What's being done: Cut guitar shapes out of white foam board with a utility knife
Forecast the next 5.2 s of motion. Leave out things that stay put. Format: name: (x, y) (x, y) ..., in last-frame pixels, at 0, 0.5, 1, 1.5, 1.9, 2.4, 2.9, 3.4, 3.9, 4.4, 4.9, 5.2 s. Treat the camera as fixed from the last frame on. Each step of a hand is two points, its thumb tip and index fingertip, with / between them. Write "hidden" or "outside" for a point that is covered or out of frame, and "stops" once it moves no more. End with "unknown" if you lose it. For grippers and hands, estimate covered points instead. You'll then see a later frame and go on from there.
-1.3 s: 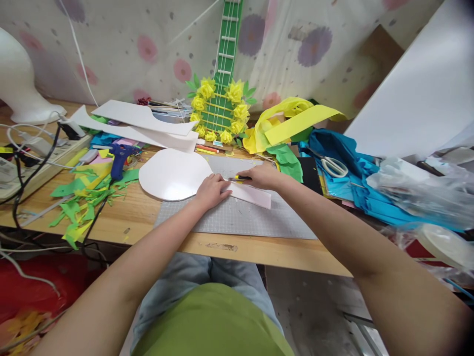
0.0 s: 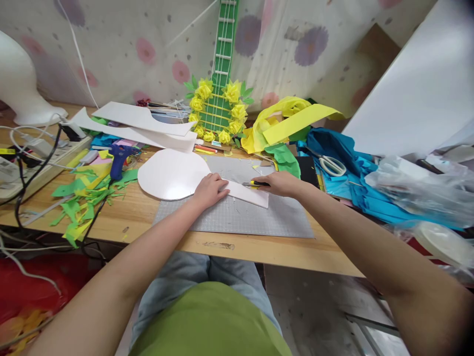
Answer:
white guitar-shaped foam board cutout: (179, 175) (179, 174) (179, 174) (179, 175) (178, 174) (179, 174) (171, 158) (170, 153) (171, 145) (176, 145) (180, 153) (186, 164)
black and yellow utility knife: (261, 184) (266, 185) (275, 188) (287, 193) (294, 195) (281, 181) (281, 184) (288, 193) stops
left hand: (228, 191)/(228, 184) (228, 190)/(228, 184) (228, 190)/(228, 184) (228, 190)/(228, 184) (227, 190)/(228, 184) (230, 198)/(235, 179) (230, 191)/(240, 175) (226, 185)/(239, 170) (219, 171)/(236, 155) (209, 169)/(221, 150) (218, 154)/(224, 127) (223, 163)/(228, 142)
right hand: (260, 187)/(253, 181) (263, 188)/(257, 182) (272, 191)/(266, 185) (283, 196)/(276, 188) (290, 198)/(282, 191) (276, 183)/(275, 172) (275, 188)/(277, 175) (259, 173)/(259, 180) (264, 170)/(261, 178) (268, 170)/(264, 178) (254, 152)/(248, 155) (229, 154)/(232, 161)

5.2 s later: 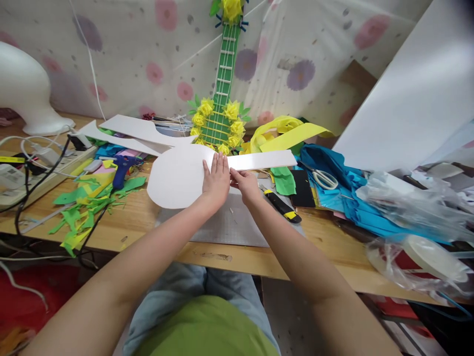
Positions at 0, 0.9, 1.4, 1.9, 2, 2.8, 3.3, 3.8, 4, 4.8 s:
white guitar-shaped foam board cutout: (187, 175) (187, 178) (236, 179) (227, 172) (224, 175) (235, 175) (238, 179) (239, 176) (237, 175) (223, 192)
left hand: (223, 175)/(228, 156) (218, 178)/(225, 159) (216, 168)/(213, 151) (202, 165)/(201, 166) (201, 166)/(200, 167) (212, 189)/(205, 194) (211, 201)/(203, 202) (199, 175)/(194, 172) (206, 159)/(203, 163) (177, 161)/(183, 162)
right hand: (229, 167)/(231, 174) (237, 188)/(238, 181) (278, 148)/(274, 151) (254, 153)/(248, 158) (250, 164)/(245, 167) (263, 166)/(258, 170) (265, 170)/(259, 172) (268, 167)/(263, 169) (266, 163)/(259, 165) (224, 200)/(219, 190)

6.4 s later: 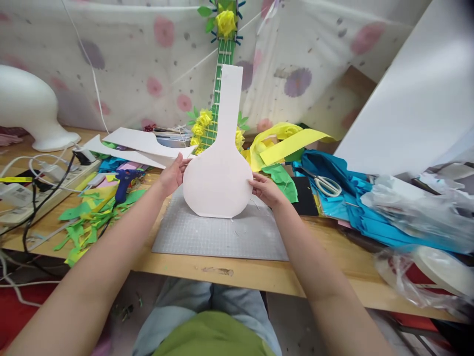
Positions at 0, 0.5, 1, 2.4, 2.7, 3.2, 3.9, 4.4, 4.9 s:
white guitar-shaped foam board cutout: (218, 177) (216, 185) (228, 216) (239, 221) (242, 223) (226, 217) (160, 228) (157, 226) (183, 164)
black and yellow utility knife: (294, 218) (294, 218) (294, 218) (294, 218) (294, 218) (294, 218) (273, 201) (277, 199) (280, 198)
left hand: (184, 152)/(193, 161) (197, 168)/(194, 165) (190, 170)/(191, 177) (169, 176)/(163, 170) (162, 178)/(163, 179) (159, 153)/(187, 155) (234, 204)/(234, 182) (229, 213)/(229, 194) (228, 204)/(242, 193)
right hand: (249, 182)/(245, 173) (246, 184)/(242, 177) (249, 193)/(244, 188) (247, 189)/(243, 190) (251, 188)/(247, 187) (236, 189)/(232, 189) (266, 201)/(266, 197) (273, 200)/(277, 198) (276, 195)/(276, 193)

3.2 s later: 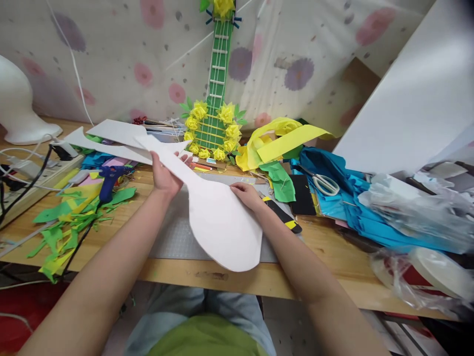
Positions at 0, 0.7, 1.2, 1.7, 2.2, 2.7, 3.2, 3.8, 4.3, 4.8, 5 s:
white guitar-shaped foam board cutout: (221, 219) (149, 231) (146, 228) (174, 161) (171, 168) (171, 171) stops
black and yellow utility knife: (281, 215) (273, 202) (277, 201) (280, 200) (264, 219) (236, 223) (230, 233) (233, 234) (236, 236) (238, 238) (240, 237)
left hand: (147, 149)/(179, 151) (230, 204)/(230, 181) (224, 214)/(224, 193) (223, 203)/(238, 192) (222, 199)/(229, 191) stops
right hand: (232, 188)/(228, 188) (263, 200)/(263, 196) (270, 200)/(274, 197) (273, 195)/(273, 192) (249, 202)/(245, 196) (232, 211)/(229, 207) (230, 212)/(228, 209) (234, 215)/(229, 211) (236, 216)/(230, 211) (238, 217)/(232, 211) (241, 218)/(233, 212)

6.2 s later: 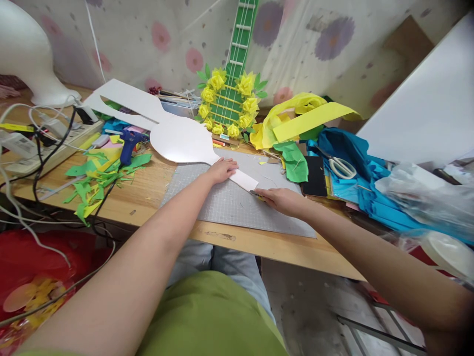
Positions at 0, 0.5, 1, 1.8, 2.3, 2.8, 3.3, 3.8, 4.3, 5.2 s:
black and yellow utility knife: (264, 199) (269, 200) (245, 185) (249, 189) (263, 196) (295, 192) (257, 174) (248, 171) (258, 176) (275, 188)
left hand: (234, 172)/(240, 169) (234, 172)/(240, 169) (234, 172)/(240, 170) (234, 172)/(239, 169) (234, 172)/(239, 169) (238, 184)/(241, 167) stops
right hand: (263, 198)/(253, 192) (268, 197)/(258, 193) (243, 185)/(238, 181) (248, 186)/(240, 184) (261, 194)/(251, 190) (279, 181)/(273, 176) (254, 175)/(249, 167) (246, 171)/(238, 168) (256, 176)/(247, 173) (272, 186)/(262, 183)

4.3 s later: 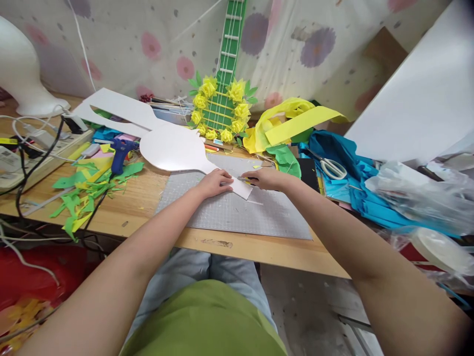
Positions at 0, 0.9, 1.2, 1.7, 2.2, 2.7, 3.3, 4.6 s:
white guitar-shaped foam board cutout: (176, 149) (177, 150) (176, 149) (174, 152) (174, 128) (169, 123) (211, 71) (221, 160)
black and yellow utility knife: (253, 181) (270, 192) (273, 194) (274, 182) (281, 191) stops
left hand: (232, 189)/(234, 183) (231, 189)/(234, 183) (232, 190)/(234, 183) (228, 187)/(235, 173) (228, 183)/(238, 175) (228, 180)/(239, 168) (261, 210)/(259, 195) (203, 129)/(204, 135)
right hand: (250, 180)/(241, 177) (267, 190)/(256, 187) (271, 192)/(262, 188) (267, 183)/(263, 173) (259, 177)/(257, 177) (246, 176)/(250, 178) (264, 160)/(264, 162) (265, 149)/(262, 149)

